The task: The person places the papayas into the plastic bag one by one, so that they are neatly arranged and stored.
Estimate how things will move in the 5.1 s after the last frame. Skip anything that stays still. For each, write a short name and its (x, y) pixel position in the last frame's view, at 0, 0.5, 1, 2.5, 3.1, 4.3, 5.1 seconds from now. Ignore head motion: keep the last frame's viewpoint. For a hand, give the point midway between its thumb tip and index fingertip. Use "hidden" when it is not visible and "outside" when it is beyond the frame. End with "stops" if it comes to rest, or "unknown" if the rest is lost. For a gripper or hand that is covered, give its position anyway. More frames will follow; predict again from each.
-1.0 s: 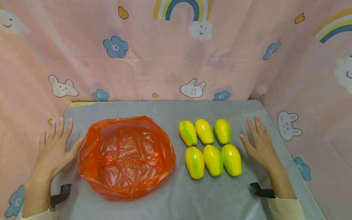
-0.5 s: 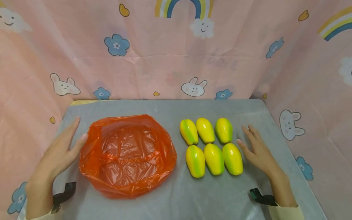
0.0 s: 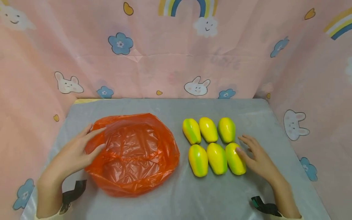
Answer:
yellow-green papaya: (235, 159) (235, 159) (235, 159) (224, 146) (197, 139) (139, 136) (121, 137)
right hand: (241, 143) (238, 148) (237, 151) (228, 140) (203, 135) (145, 131) (126, 132)

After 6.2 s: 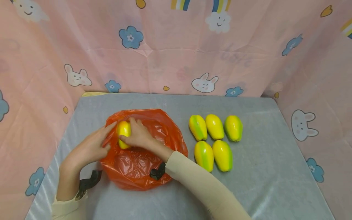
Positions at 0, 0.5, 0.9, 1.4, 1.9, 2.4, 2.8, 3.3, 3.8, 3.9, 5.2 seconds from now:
yellow-green papaya: (223, 155) (223, 155) (223, 155) (223, 155) (223, 155) (223, 155) (223, 155) (223, 155) (223, 155) (223, 155) (230, 157)
right hand: (130, 128) (130, 127) (132, 128) (139, 127) (152, 131) (169, 133) (190, 133) (206, 140) (221, 144) (222, 146) (232, 148)

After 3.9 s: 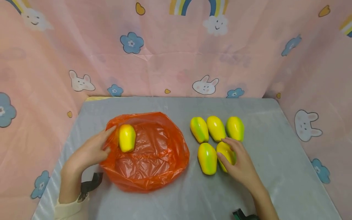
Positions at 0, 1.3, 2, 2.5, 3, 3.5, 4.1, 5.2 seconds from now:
yellow-green papaya: (225, 156) (229, 157) (230, 155) (225, 152) (211, 149) (191, 140) (174, 136) (147, 134)
right hand: (224, 147) (234, 149) (237, 148) (232, 147) (220, 143) (200, 136) (182, 131) (154, 129)

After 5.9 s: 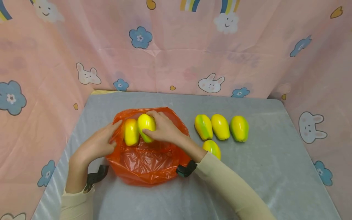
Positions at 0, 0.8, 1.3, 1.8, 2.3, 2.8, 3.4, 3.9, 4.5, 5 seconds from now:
right hand: (151, 122) (151, 123) (152, 124) (154, 124) (161, 125) (174, 128) (198, 133) (214, 142) (215, 148) (215, 148)

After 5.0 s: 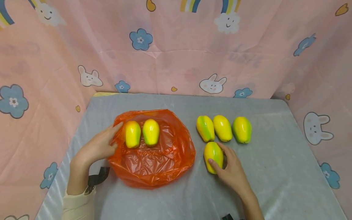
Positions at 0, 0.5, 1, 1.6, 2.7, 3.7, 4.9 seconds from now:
yellow-green papaya: (213, 158) (214, 158) (213, 156) (211, 153) (201, 137) (177, 129) (162, 127)
right hand: (217, 150) (218, 150) (218, 148) (217, 146) (207, 130) (183, 123) (166, 121)

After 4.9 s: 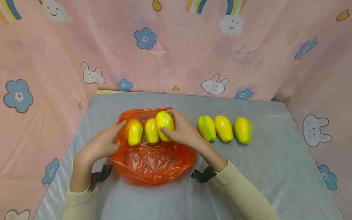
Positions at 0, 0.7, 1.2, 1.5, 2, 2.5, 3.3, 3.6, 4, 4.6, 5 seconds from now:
yellow-green papaya: (165, 126) (165, 128) (166, 130) (166, 131) (166, 132) stops
right hand: (169, 120) (170, 122) (170, 123) (170, 124) (171, 125) (173, 124) (198, 120) (204, 122) (218, 120) (237, 118) (244, 120)

